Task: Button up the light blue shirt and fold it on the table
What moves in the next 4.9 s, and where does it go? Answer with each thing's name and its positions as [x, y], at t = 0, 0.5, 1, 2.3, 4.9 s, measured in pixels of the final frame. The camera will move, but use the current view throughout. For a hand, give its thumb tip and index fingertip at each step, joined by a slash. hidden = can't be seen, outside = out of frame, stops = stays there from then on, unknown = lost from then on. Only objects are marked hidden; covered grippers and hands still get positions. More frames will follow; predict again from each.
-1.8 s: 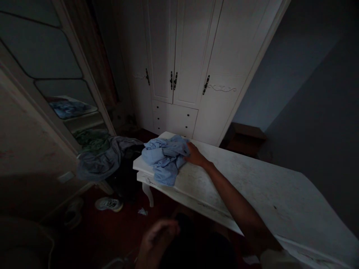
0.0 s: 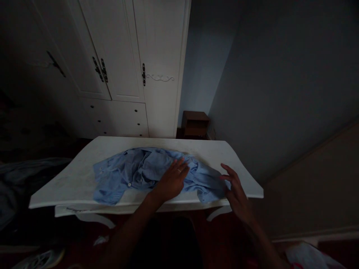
light blue shirt: [160, 172] [158, 172] [157, 170] [167, 176] [163, 170]
left hand: [183, 181]/[190, 170] [190, 188]/[195, 175] [184, 190]/[191, 182] [177, 158]/[180, 141] [123, 113]/[111, 109]
right hand: [222, 188]/[216, 180] [172, 190]/[170, 188] [185, 188]/[180, 184] [215, 168]/[212, 157] [238, 102]/[237, 104]

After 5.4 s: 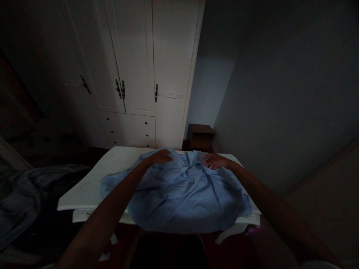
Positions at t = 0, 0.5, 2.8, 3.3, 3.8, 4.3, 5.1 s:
left hand: [173, 160]/[171, 156] [136, 175]/[128, 164] [176, 169]/[175, 158] [177, 168]/[175, 161] [175, 159]/[174, 154] [171, 147]/[170, 149] [166, 145]/[166, 146]
right hand: [202, 161]/[203, 160] [234, 187]/[232, 178] [226, 151]/[227, 156] [241, 152]/[242, 155] [238, 179]/[236, 172] [247, 163]/[243, 162] [194, 153]/[193, 148]

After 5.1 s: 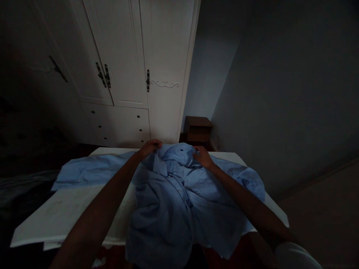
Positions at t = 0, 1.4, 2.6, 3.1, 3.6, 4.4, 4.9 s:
light blue shirt: [183, 196] [182, 196] [183, 195] [183, 207] [183, 202] [182, 202] [181, 207]
left hand: [161, 146]/[161, 147] [167, 140]/[168, 138] [129, 250]/[122, 234] unknown
right hand: [193, 154]/[192, 148] [198, 154]/[196, 153] [232, 226]/[229, 213] outside [207, 199]/[205, 186] [196, 184]/[196, 175] [196, 183]/[196, 174]

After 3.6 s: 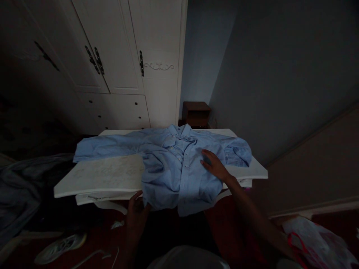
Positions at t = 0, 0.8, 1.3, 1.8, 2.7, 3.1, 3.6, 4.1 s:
light blue shirt: [182, 164] [181, 165] [180, 169] [179, 166] [181, 166] [178, 172] [178, 168] [176, 166]
left hand: [151, 200]/[143, 192] [135, 203]/[127, 196] [128, 225]/[130, 224] unknown
right hand: [202, 162]/[200, 153] [193, 154]/[193, 148] [193, 154]/[193, 148] [196, 144]/[192, 143] [188, 127]/[187, 129] [182, 129]/[180, 125] [182, 152]/[179, 142] [189, 168]/[187, 160]

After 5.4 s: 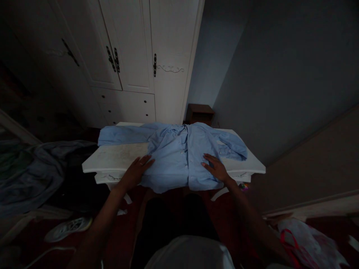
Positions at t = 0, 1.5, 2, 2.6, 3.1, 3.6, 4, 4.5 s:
left hand: [137, 172]/[153, 161] [151, 169]/[147, 157] [148, 165]/[146, 157] [147, 168]/[148, 157] [148, 167]/[148, 155] [148, 166]/[146, 158] [169, 168]/[167, 162] [183, 172]/[182, 170]
right hand: [203, 164]/[202, 157] [202, 163]/[202, 156] [207, 161]/[205, 155] [241, 156]/[248, 152] [252, 142]/[249, 138] [235, 165]/[232, 162] [197, 175]/[194, 174] [190, 172]/[190, 171]

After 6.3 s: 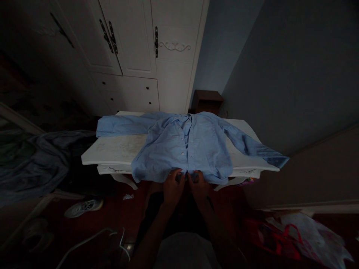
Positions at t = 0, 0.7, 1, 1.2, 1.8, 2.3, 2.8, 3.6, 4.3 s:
left hand: [183, 175]/[182, 170] [183, 172]/[183, 172] [185, 171]/[186, 174] [187, 172]/[188, 174] [192, 171]/[193, 174] [192, 169]/[193, 172] [192, 169]/[192, 172] [192, 172]/[191, 171] [190, 170]/[190, 169]
right hand: [189, 174]/[194, 173] [195, 177]/[194, 177] [195, 175]/[193, 171] [193, 173]/[191, 172] [196, 173]/[193, 170] [197, 171]/[194, 169] [196, 173]/[191, 168] [188, 183]/[186, 168] [193, 178]/[191, 167]

